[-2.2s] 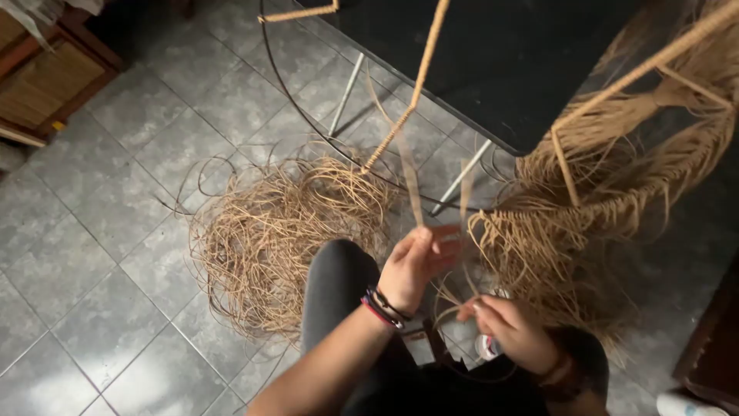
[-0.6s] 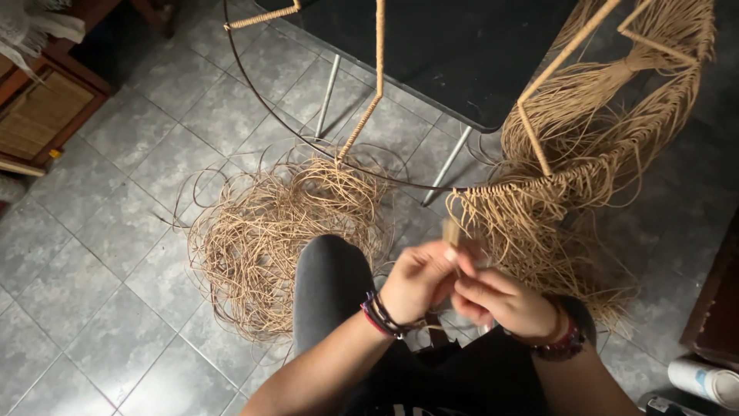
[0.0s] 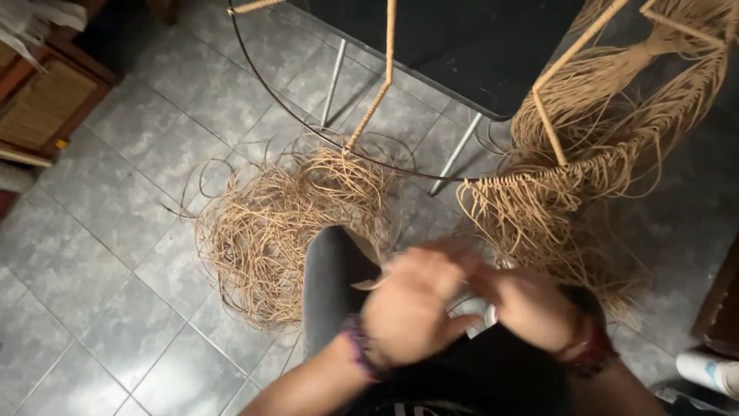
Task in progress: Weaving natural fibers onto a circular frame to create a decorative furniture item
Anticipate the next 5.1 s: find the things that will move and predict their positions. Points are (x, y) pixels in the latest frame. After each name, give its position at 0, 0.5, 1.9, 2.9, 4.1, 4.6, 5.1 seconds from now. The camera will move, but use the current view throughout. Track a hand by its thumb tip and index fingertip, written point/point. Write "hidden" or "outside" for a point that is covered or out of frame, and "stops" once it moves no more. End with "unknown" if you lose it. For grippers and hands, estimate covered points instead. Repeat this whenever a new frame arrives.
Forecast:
long tan fiber strand: (445, 283) (456, 275) (454, 256) (431, 217) (445, 215) (458, 197) (443, 215)
left hand: (482, 318)/(476, 261) (414, 278)/(407, 232) (416, 257)/(413, 259) (418, 215)/(411, 210) (451, 244)/(446, 240) (457, 182)/(449, 170) (426, 261)/(438, 282)
right hand: (474, 298)/(465, 288) (508, 287)/(501, 272) (490, 266)/(489, 268) (451, 227)/(448, 220) (458, 237)/(451, 228) (462, 211)/(459, 206) (449, 210)/(450, 209)

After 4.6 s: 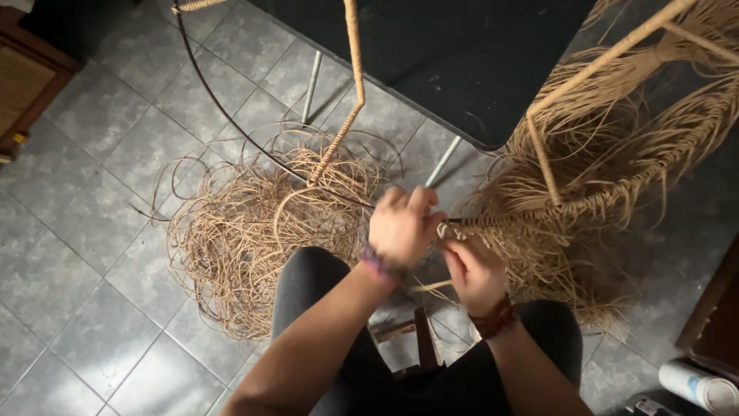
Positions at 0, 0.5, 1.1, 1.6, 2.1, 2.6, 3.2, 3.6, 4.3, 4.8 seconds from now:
long tan fiber strand: (441, 233) (425, 253) (428, 246) (424, 245) (425, 252) (421, 249) (419, 252) (417, 252) (432, 233) (426, 228)
left hand: (441, 217)/(432, 203) (404, 303)/(417, 327) (411, 306)/(417, 332) (434, 251)/(431, 276) (442, 316)/(455, 305) (433, 321)/(430, 322) (449, 305)/(438, 310) (420, 297)/(420, 259) (412, 205)/(421, 214) (410, 178)/(405, 184)
right hand: (445, 249)/(443, 242) (431, 248)/(432, 246) (442, 244)/(441, 245) (433, 251)/(435, 248) (431, 249)/(431, 248) (434, 249)/(434, 249) (438, 249)/(437, 250) (433, 250)/(427, 251) (440, 245)/(437, 249) (438, 265)/(439, 273)

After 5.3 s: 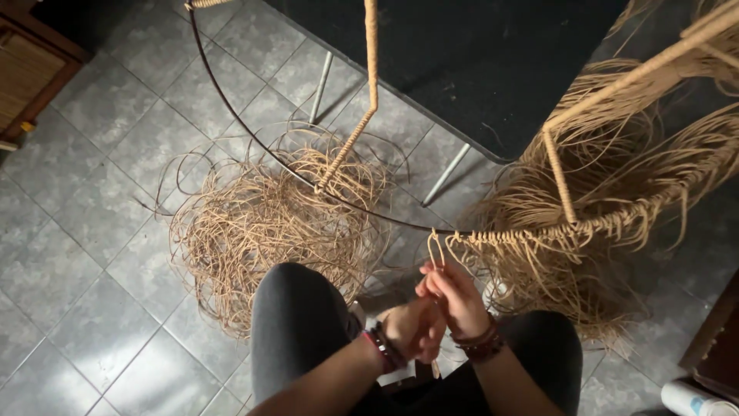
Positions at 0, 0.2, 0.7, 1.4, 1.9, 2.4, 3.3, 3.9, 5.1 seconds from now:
long tan fiber strand: (435, 254) (436, 252) (456, 283) (561, 314) (473, 264) (460, 242) hidden hidden hidden
long tan fiber strand: hidden hidden hidden hidden hidden hidden hidden (268, 240) (289, 294)
left hand: (434, 297)/(431, 334) (413, 285)/(441, 308) (460, 237)/(460, 240) (498, 243)/(511, 254) (459, 232)/(447, 211) (442, 217)/(465, 221) (299, 251)/(301, 244) (276, 241)/(275, 234) (208, 246)/(224, 241)
right hand: (437, 274)/(422, 270) (439, 270)/(431, 273) (441, 311)/(445, 312) (632, 327)/(641, 336) (503, 328)/(533, 267) (515, 233)/(526, 225) (319, 281)/(303, 253) (287, 270)/(275, 247) (381, 281)/(368, 268)

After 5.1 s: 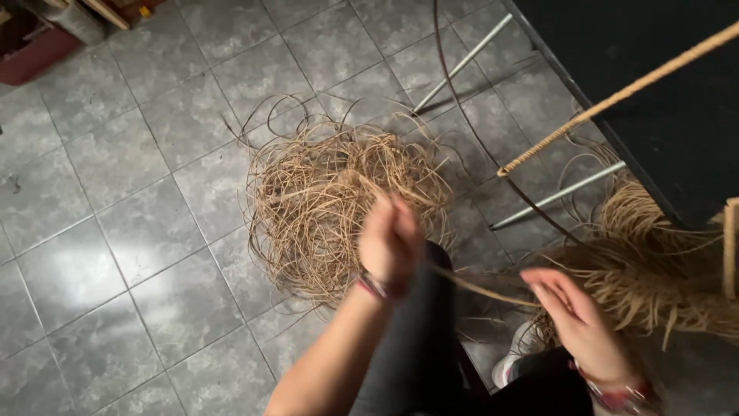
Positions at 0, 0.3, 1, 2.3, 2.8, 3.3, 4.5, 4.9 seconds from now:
long tan fiber strand: (445, 274) (439, 257) (473, 271) (468, 286) (529, 291) (576, 316) (587, 415) (598, 376)
left hand: (383, 200)/(400, 202) (530, 348)/(518, 374) (516, 304)/(509, 321) (394, 199)/(404, 212) (534, 335)/(537, 317) (598, 340)/(620, 362) (573, 415)/(609, 346) (493, 324)/(480, 318)
right hand: (539, 295)/(526, 278) (457, 276)/(446, 261) (502, 285)/(489, 266) (518, 302)/(492, 307) (532, 298)/(516, 315) (555, 366)/(544, 350) outside outside

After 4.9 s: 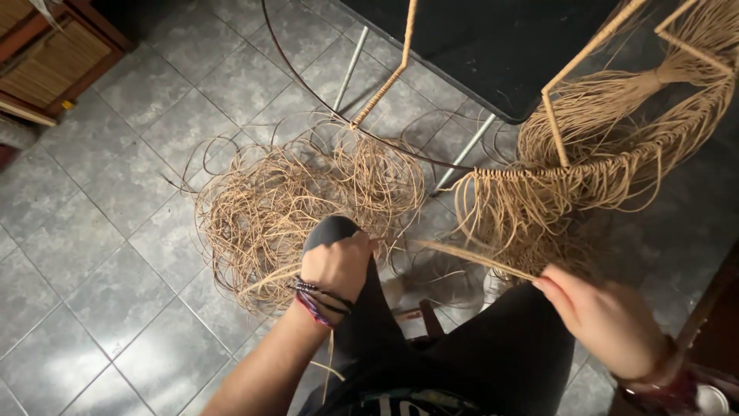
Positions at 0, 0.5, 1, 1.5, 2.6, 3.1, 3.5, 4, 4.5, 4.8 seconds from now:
long tan fiber strand: (468, 255) (459, 301) (440, 261) (443, 273) (428, 194) (435, 197) (444, 195) (460, 178) (443, 193) (442, 205)
left hand: (377, 246)/(367, 246) (470, 310)/(451, 299) (378, 260)/(378, 257) (444, 283)/(441, 247) (374, 192)/(362, 161) (430, 202)/(425, 149) (436, 222)/(427, 227) (461, 163)/(454, 172) (445, 226)/(440, 222) (425, 237)/(432, 240)
right hand: (541, 287)/(551, 297) (470, 310)/(468, 304) (492, 286)/(499, 293) (454, 274)/(451, 273) (473, 206)/(472, 203) (441, 156)/(444, 155) (445, 210)/(437, 203) (461, 195)/(469, 182) (449, 205)/(442, 214) (453, 198)/(445, 206)

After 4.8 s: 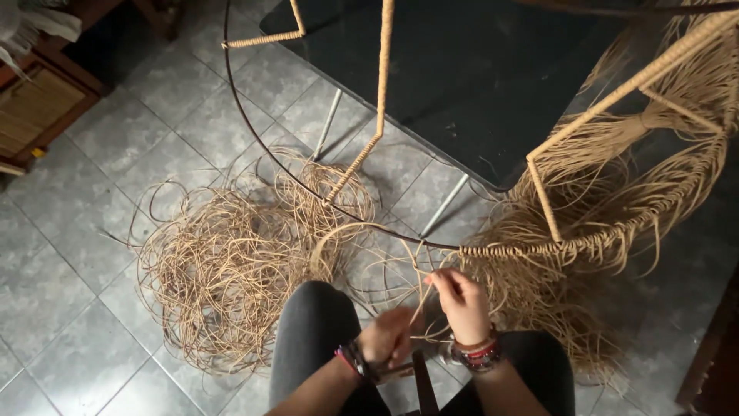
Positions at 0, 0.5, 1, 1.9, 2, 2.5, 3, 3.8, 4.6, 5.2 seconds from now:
long tan fiber strand: (424, 281) (424, 275) (427, 277) (431, 272) (429, 272) (429, 273) (432, 282) (433, 265) (424, 274) (419, 272)
left hand: (407, 317)/(415, 319) (438, 321)/(435, 336) (435, 354)/(424, 364) (434, 277)/(440, 276) (435, 286)/(438, 286) (434, 278)/(439, 285) (428, 299)/(414, 276) (420, 218)/(416, 220) (411, 192)/(409, 198) (401, 324)/(421, 317)
right hand: (435, 275)/(427, 281) (438, 267)/(430, 270) (442, 273)/(432, 274) (447, 277)/(441, 277) (445, 277)/(439, 272) (444, 279)/(441, 273) (448, 281)/(437, 283) (446, 295)/(434, 303) (436, 324)/(430, 327) (421, 295)/(411, 286)

